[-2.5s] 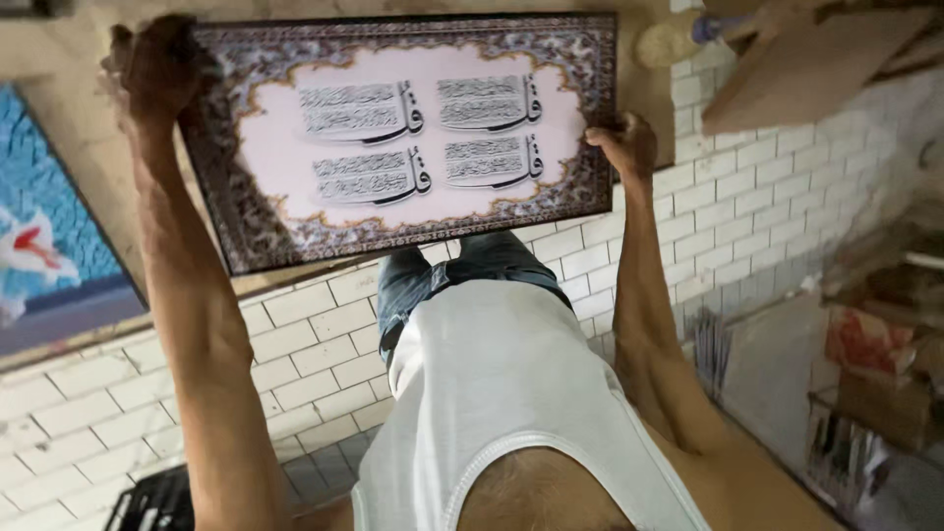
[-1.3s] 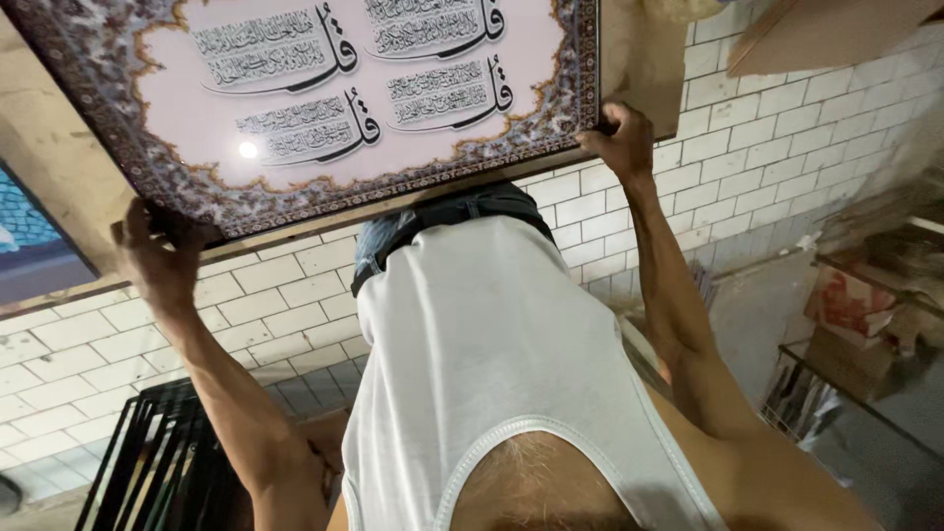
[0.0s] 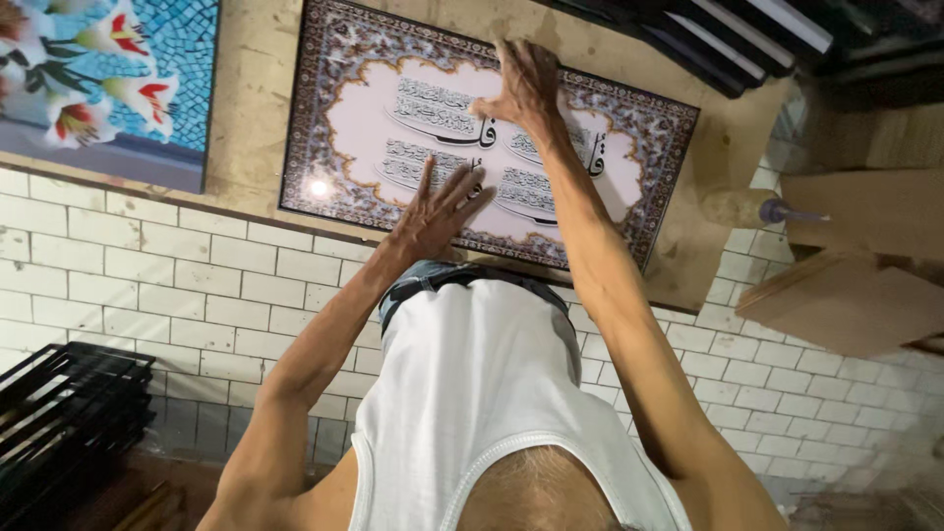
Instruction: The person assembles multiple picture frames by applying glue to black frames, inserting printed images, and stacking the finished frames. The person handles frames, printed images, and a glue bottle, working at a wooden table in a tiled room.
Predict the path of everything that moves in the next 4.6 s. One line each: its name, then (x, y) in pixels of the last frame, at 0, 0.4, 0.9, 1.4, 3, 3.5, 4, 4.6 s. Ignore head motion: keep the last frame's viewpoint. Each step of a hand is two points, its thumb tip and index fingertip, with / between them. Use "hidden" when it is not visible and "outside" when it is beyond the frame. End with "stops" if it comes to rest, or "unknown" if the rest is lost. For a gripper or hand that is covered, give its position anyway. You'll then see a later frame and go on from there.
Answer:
framed calligraphy print: (484, 148) (484, 148) (484, 148) (486, 144) outside outside outside outside
left hand: (462, 258)/(486, 187) (454, 254)/(461, 181) (446, 235)/(436, 168) (307, 142)/(291, 141) unknown
right hand: (467, 108)/(489, 24) (399, 78)/outside (547, 121)/(592, 71) (625, 228)/(642, 226) outside outside outside outside

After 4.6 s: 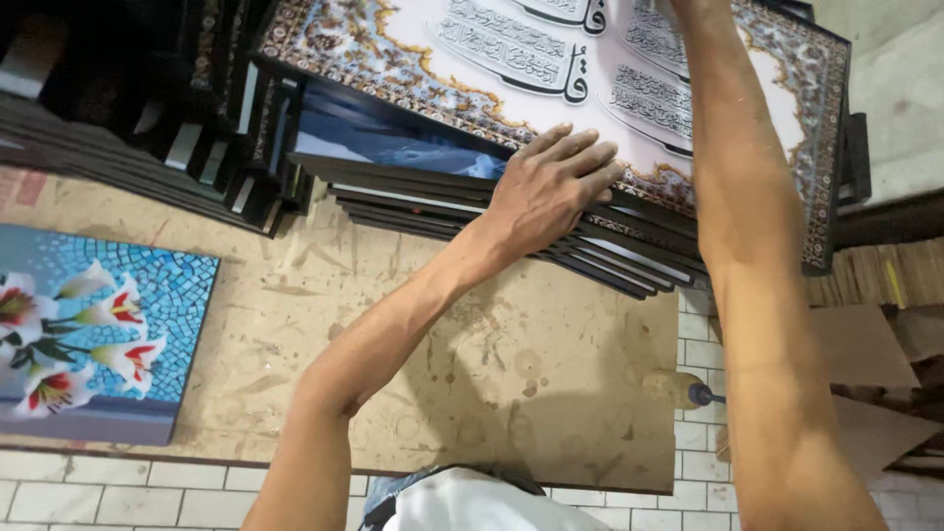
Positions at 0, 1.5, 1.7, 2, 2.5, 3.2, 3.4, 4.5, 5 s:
framed calligraphy print: (590, 81) (611, 112) (611, 112) hidden hidden hidden hidden hidden hidden
left hand: (606, 193)/(616, 163) (440, 342)/(431, 313) (328, 458)/(318, 442) (302, 511)/(293, 500) outside outside outside outside outside
right hand: (642, 75)/(659, 70) (685, 157)/(702, 133) (522, 299)/(525, 286) (402, 451)/(401, 442) outside outside outside outside outside

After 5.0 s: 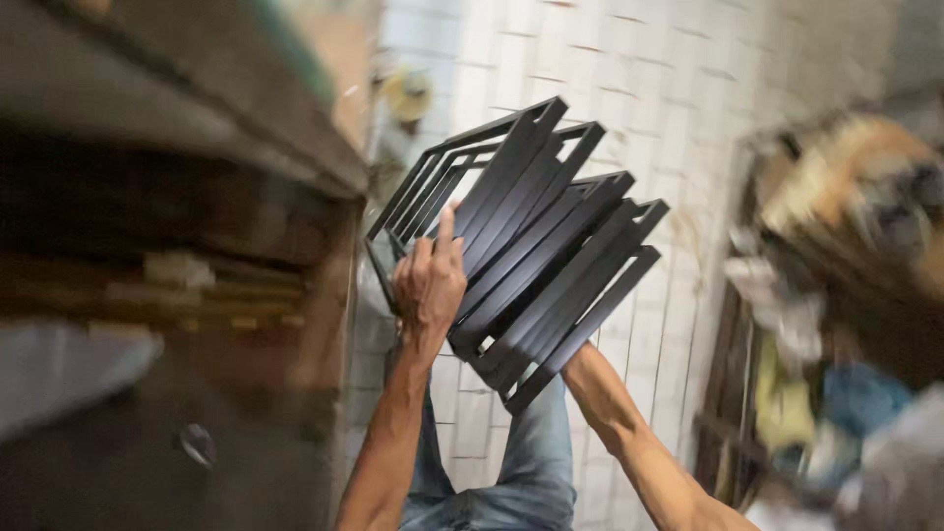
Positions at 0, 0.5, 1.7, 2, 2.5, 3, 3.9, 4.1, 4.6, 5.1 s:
bunch of black frames: (519, 248) (560, 399) outside outside outside outside stops
left hand: (458, 242)/(443, 209) (536, 470)/(553, 439) outside outside outside outside outside outside outside outside
right hand: (556, 290)/(533, 286) (611, 483)/(590, 451) outside outside outside outside outside outside outside outside

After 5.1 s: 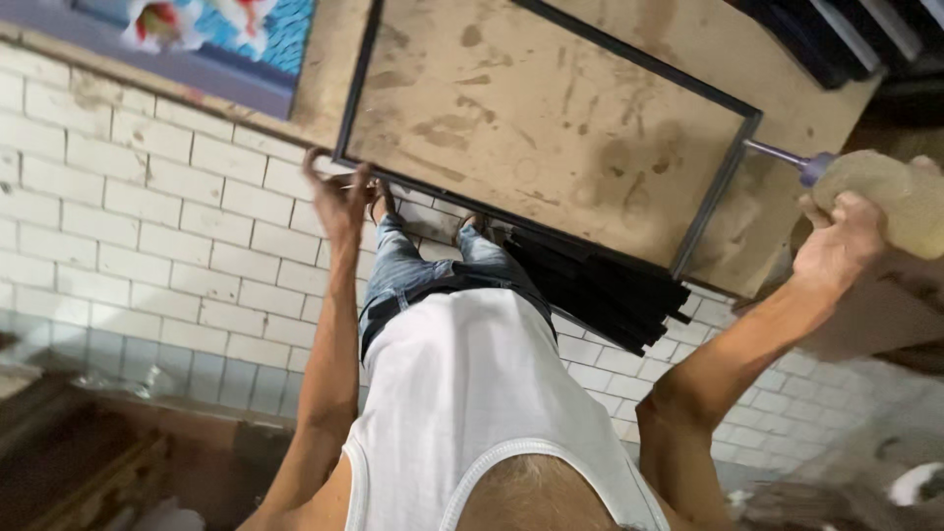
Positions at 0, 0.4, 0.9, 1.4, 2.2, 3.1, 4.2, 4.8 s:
black rectangular frame: (538, 125) (524, 131) (507, 130) (507, 133) (521, 130) (515, 112) (496, 138) (495, 159)
glue bottle with purple nozzle: (878, 199) (686, 122) (453, 135) (434, 141) (453, 136) outside (791, 185) (673, 294)
left hand: (368, 168)/(323, 152) (396, 183)/(349, 159) (397, 185)/(359, 152) (396, 185)/(352, 151) (394, 191)/(389, 176) (389, 197)/(382, 175) (333, 192)/(327, 181) (341, 197)/(336, 178)
right hand: (851, 204)/(862, 193) (628, 161)/(664, 86) (435, 159)/(447, 121) (415, 165)/(427, 116) (431, 156)/(446, 112) outside (759, 174)/(792, 166) (662, 288)/(687, 270)

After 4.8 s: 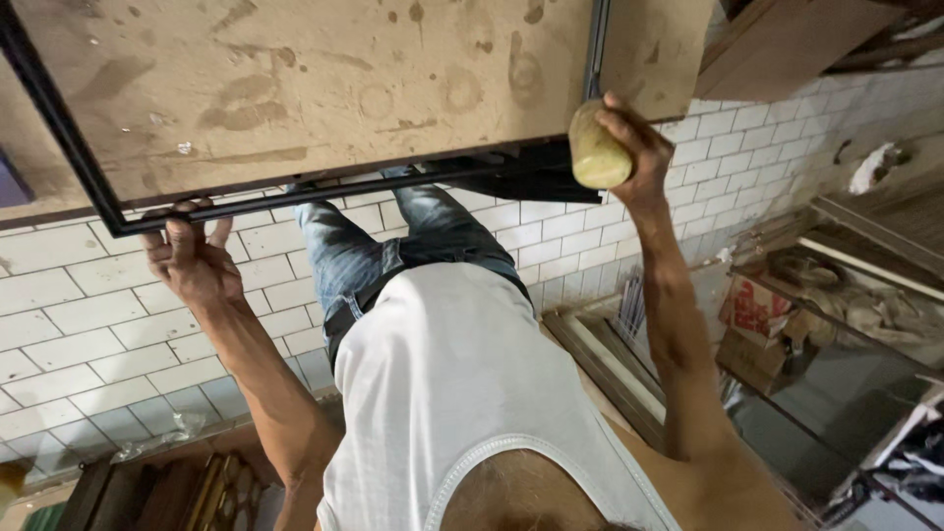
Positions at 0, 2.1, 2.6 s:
black rectangular frame: (332, 74) (404, 61) (404, 92)
glue bottle with purple nozzle: (597, 148) (191, 167) (602, 134)
left hand: (178, 220)/(156, 201) (175, 203)/(197, 167) (141, 213)/(174, 180)
right hand: (584, 144)/(603, 115) (207, 170)/(187, 132) (589, 151)/(585, 120)

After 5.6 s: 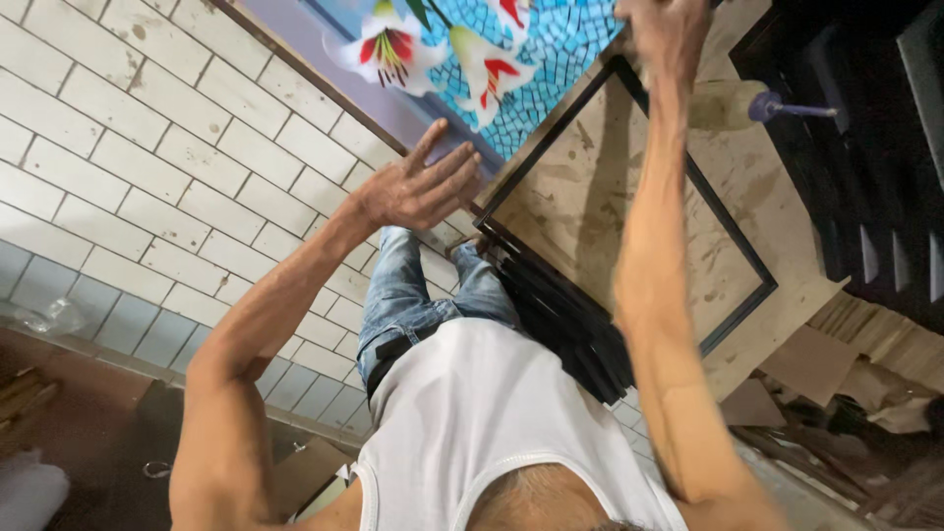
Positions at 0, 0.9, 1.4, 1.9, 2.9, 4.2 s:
black rectangular frame: (619, 229) (619, 229) (619, 229) (563, 201) (553, 197) (614, 240)
blue lily vase print: (420, 59) (481, 148) (587, 239) (611, 230) (591, 217) (615, 238)
left hand: (462, 185)/(470, 177) (331, 57)/(298, 14) (456, 160)/(441, 143) (518, 158)/(484, 118) (425, 199)/(432, 182) (557, 304)/(607, 266)
right hand: (623, 6)/outside (583, 287)/(584, 283) (652, 357)/(661, 350) (671, 335)/(688, 325) (634, 375)/(633, 368) (655, 220)/(711, 202)

